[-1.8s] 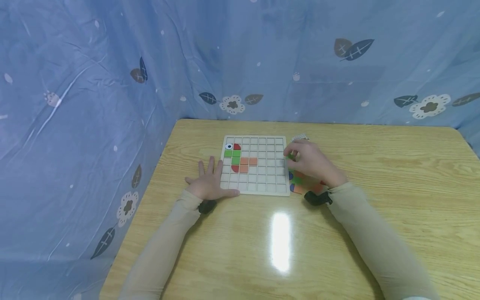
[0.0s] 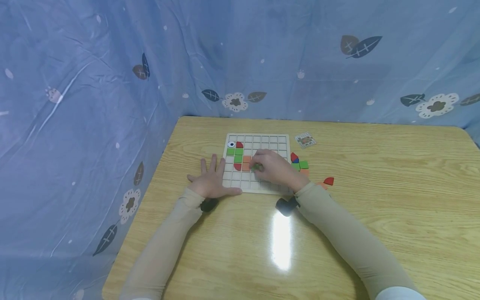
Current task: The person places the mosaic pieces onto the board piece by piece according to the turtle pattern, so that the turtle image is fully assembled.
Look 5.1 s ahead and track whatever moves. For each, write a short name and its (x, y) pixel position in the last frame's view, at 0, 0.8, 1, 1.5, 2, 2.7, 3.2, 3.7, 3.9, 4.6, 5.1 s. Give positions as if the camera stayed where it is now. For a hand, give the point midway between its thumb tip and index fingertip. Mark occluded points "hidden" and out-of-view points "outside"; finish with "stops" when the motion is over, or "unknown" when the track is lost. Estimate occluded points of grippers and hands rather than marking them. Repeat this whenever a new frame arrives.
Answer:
green square tile: (304, 165) (304, 165) (304, 165) (304, 165) (304, 165) (307, 161) (309, 160) (306, 159) (300, 157) (270, 159) (267, 158)
right hand: (254, 171) (265, 163) (275, 160) (297, 156) (305, 158) (305, 164) (306, 163) (303, 164) (296, 162) (267, 165) (263, 163)

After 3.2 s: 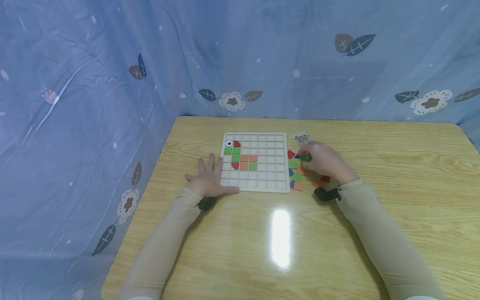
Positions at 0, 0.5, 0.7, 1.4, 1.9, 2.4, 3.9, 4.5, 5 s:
green square tile: (305, 158) (302, 157) (296, 155) (267, 157) (264, 157) stops
right hand: (303, 161) (300, 162) (293, 160) (264, 163) (261, 162) (262, 161) (301, 170) (302, 175) (302, 175)

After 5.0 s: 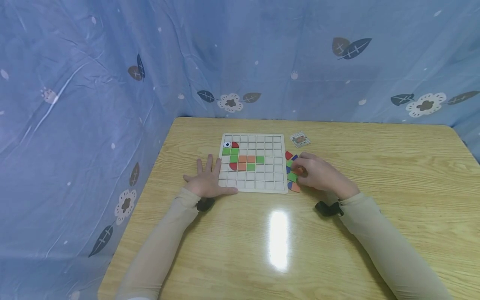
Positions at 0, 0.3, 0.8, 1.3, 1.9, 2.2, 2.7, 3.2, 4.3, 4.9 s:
orange square tile: (299, 170) (299, 170) (296, 166) (268, 166) (261, 165) stops
right hand: (299, 176) (300, 177) (293, 171) (266, 170) (259, 168) (260, 172) (263, 170) (276, 174) (294, 191) (297, 193)

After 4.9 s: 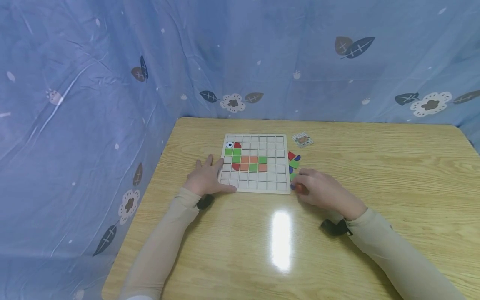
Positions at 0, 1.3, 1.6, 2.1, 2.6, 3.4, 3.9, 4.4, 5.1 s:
orange square tile: (299, 187) (275, 157) (272, 156) (272, 159) stops
right hand: (300, 193) (273, 163) (271, 161) (272, 164) (277, 163) (291, 179) (296, 181) (295, 179) (286, 173)

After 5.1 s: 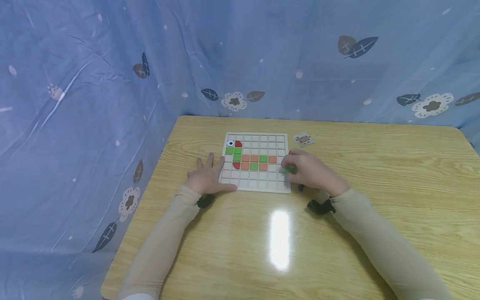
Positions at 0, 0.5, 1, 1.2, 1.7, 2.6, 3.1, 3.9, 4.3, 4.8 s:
green square tile: (290, 169) (275, 167) stops
green square tile: (294, 163) (294, 163) (294, 163) (294, 163) (294, 163) (294, 163) (295, 164) (299, 165) (293, 162) (269, 153)
right hand: (286, 173) (274, 171) (272, 170) (274, 171) (278, 170) (306, 167) (296, 166) (296, 169) (290, 167) (266, 157)

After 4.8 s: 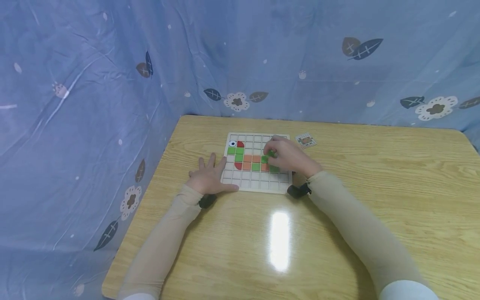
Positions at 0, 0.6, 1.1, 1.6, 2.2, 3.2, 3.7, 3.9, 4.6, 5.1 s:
green square tile: (271, 153) (259, 149) stops
orange square tile: hidden hidden hidden hidden hidden hidden (318, 188) (318, 187) (317, 186) (298, 169)
right hand: (268, 158) (256, 154) (257, 155) (258, 154) (274, 160) (313, 183) (317, 191) (316, 190) (315, 190) (295, 173)

